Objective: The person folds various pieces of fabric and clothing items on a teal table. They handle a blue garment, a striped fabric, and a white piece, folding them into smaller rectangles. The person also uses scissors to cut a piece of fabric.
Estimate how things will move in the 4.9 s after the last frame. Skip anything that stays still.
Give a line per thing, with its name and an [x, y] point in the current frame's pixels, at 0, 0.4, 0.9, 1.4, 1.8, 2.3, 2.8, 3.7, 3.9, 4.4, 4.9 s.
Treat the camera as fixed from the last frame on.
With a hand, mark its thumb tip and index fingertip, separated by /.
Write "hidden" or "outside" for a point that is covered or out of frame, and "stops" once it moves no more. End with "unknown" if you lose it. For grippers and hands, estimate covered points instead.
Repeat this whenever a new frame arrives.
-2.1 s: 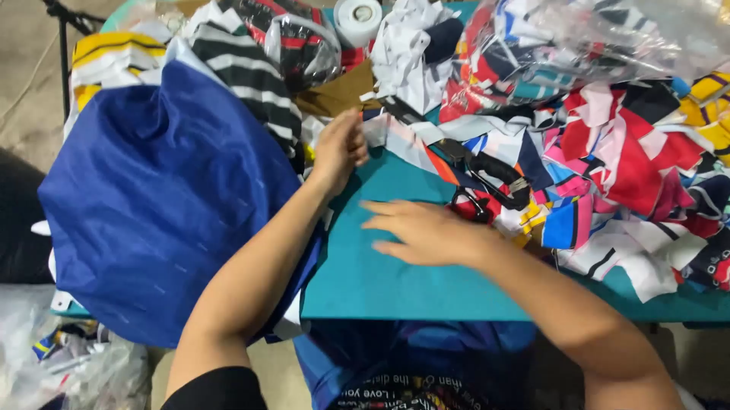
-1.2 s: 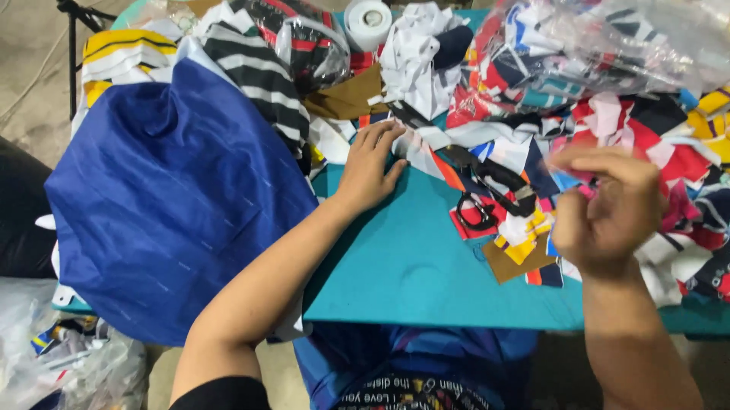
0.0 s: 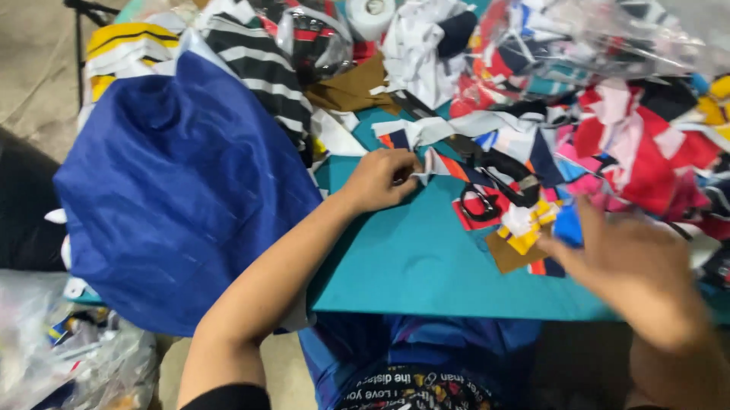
navy, orange and white fabric strip: [439, 166] [430, 198] [418, 193] [419, 195] [417, 194] [415, 196] [416, 196] [414, 193] [414, 193] [414, 193] [416, 175]
white fabric scrap: [468, 126] [468, 126] [468, 126] [468, 126] [468, 126] [468, 126] [468, 126] [432, 138] [420, 140] [508, 151] [508, 151]
left hand: [412, 181]/[415, 177] [409, 229]/[409, 219] [431, 170]/[411, 176] [421, 170]/[413, 178] [419, 169]/[411, 176] [418, 165]/[411, 174] [419, 164]/[411, 173] [403, 154]/[406, 142] [405, 140]/[406, 136] [423, 163]/[418, 152] [423, 166]/[427, 172]
right hand: [540, 242]/[582, 201] [576, 201]/[607, 151] [521, 166]/[511, 143] [530, 173]/[502, 147] [523, 165]/[525, 100] [487, 185]/[468, 181] [508, 163]/[482, 119] [453, 149]/[455, 106] [441, 141]/[438, 136] [593, 145]/[597, 112] [434, 165]/[435, 144]

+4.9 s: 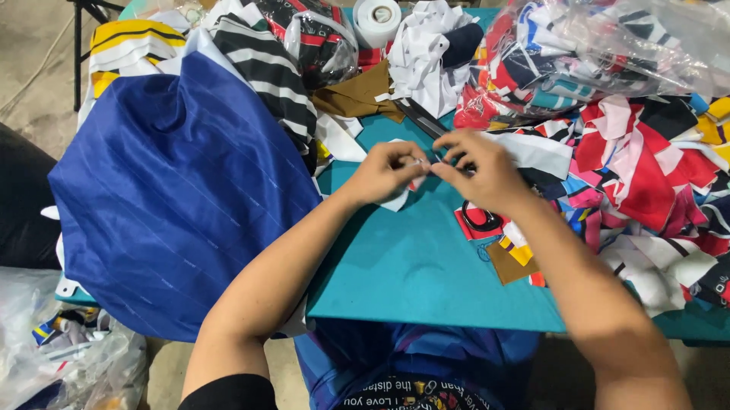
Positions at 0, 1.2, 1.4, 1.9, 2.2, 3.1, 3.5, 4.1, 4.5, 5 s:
navy, orange and white fabric strip: [417, 175] [449, 147] [443, 172] [446, 184] [424, 174] [448, 161] [422, 115] [403, 150] [414, 167] [451, 128]
left hand: [425, 166]/[429, 172] [423, 148]/[432, 158] [432, 179]/[432, 176] [430, 170]/[432, 171] [413, 160]/[417, 164] [426, 174]/[431, 175] [382, 118]/[385, 117] [362, 116]/[368, 105] [372, 119]/[374, 109] [436, 195]/[450, 182]
right hand: [436, 165]/[437, 144] [455, 120]/[442, 129] [453, 169]/[443, 183] [480, 173]/[463, 160] [420, 185]/[433, 159] [472, 154]/[479, 176] [453, 132]/[453, 105] [429, 196]/[428, 190] [427, 198]/[430, 192] [445, 117]/[443, 79]

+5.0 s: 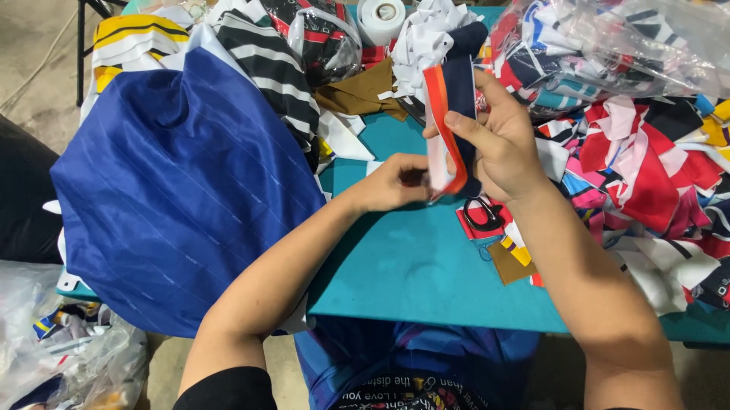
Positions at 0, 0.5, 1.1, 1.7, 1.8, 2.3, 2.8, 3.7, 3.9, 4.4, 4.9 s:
navy, orange and white fabric strip: [453, 128] [436, 161] [425, 167] [411, 144] [410, 143] [410, 168] [419, 175] [423, 162] [424, 160] [419, 163] [420, 167]
left hand: [437, 194]/[451, 181] [419, 156]/[431, 163] [409, 133]/[416, 144] [396, 122]/[400, 142] [387, 117]/[393, 137] [382, 117]/[362, 114] [426, 151]/[429, 147] [415, 153]/[422, 153] [429, 160]/[437, 149] [424, 148]/[430, 149] [423, 153]/[437, 151]
right hand: [447, 116]/[446, 78] [437, 132]/[437, 81] [420, 151]/[434, 108] [403, 159]/[408, 165] [403, 165]/[398, 170] [418, 180]/[414, 183] [424, 177]/[418, 175] [436, 168]/[436, 161] [430, 168]/[432, 162] [433, 165]/[436, 160] [440, 157]/[436, 154]

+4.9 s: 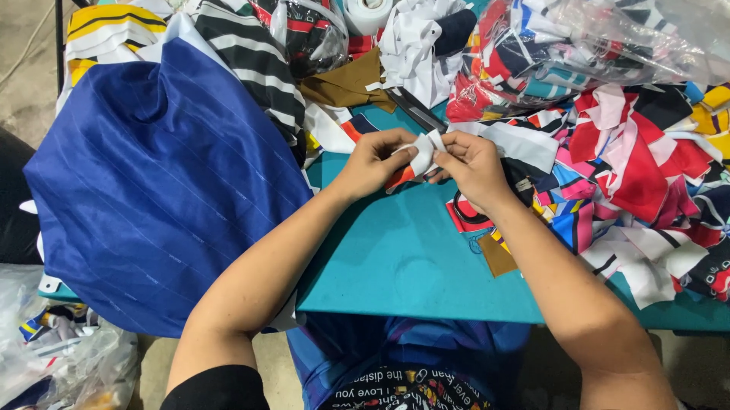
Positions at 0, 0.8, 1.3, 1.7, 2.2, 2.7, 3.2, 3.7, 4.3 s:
navy, orange and white fabric strip: [411, 162] [411, 164] [411, 163] [410, 164] [410, 161] [421, 147] [393, 156] stops
left hand: [413, 147]/[427, 145] [415, 157]/[426, 151] [421, 155]/[422, 148] [421, 154]/[422, 151] [424, 150]/[419, 154] [420, 170]/[426, 147] [294, 246]/[309, 209] [282, 215]/[287, 187] [265, 245]/[279, 210]
right hand: [430, 151]/[427, 149] [432, 160]/[424, 156] [435, 159]/[425, 163] [424, 159]/[433, 171] [428, 151]/[426, 166] [463, 130]/[452, 142] [450, 137]/[441, 149] stops

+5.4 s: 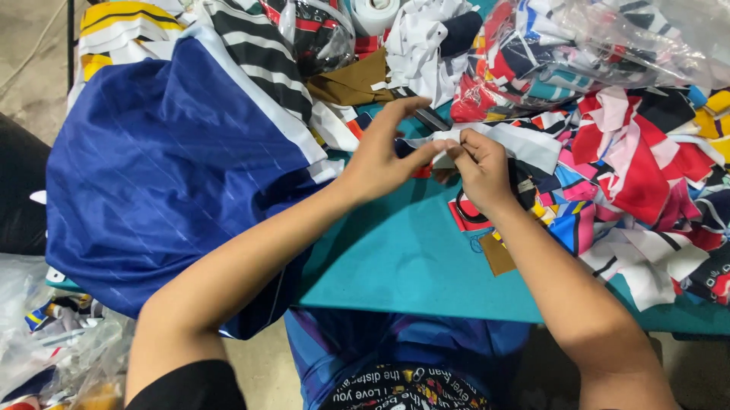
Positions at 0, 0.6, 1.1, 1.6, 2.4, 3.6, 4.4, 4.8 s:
navy, orange and white fabric strip: [408, 148] [446, 142] [437, 139] [443, 139] [438, 143] [446, 153] [391, 167] [355, 170]
left hand: [446, 149]/[429, 100] [400, 142]/[406, 154] [388, 127]/[399, 133] [376, 161]/[375, 168] [361, 156]/[363, 144] [364, 169]/[368, 169] [368, 157]/[367, 166] [374, 139]/[367, 164]
right hand: [444, 142]/[440, 158] [532, 117]/[513, 118] [511, 132]/[501, 135] [541, 119]/[533, 130] [532, 117]/[528, 115] [538, 129]/[546, 118] [415, 148]/[415, 138] [367, 156]/[360, 157]

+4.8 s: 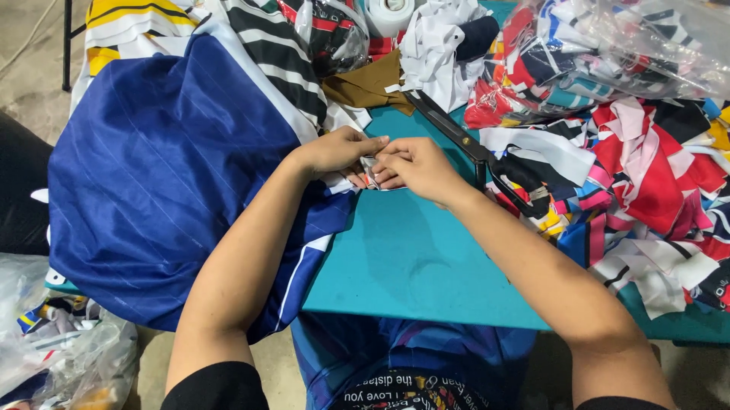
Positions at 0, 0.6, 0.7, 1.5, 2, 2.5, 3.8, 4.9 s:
navy, orange and white fabric strip: [370, 172] [414, 169] [419, 169] [424, 159] [423, 159] [414, 155] [431, 153] [414, 185]
left hand: [390, 142]/[381, 167] [393, 169]/[393, 163] [400, 175]/[399, 169] [398, 148]/[408, 152] [396, 151]/[407, 149] [386, 151]/[392, 143] [396, 160]/[402, 150] [409, 178]/[410, 173]
right hand: [383, 158]/[374, 159] [436, 149]/[457, 151] [445, 144]/[459, 166] [438, 160]/[436, 151] [441, 158]/[434, 154] [442, 153]/[435, 149] [468, 136]/[469, 130] [435, 166]/[435, 161]

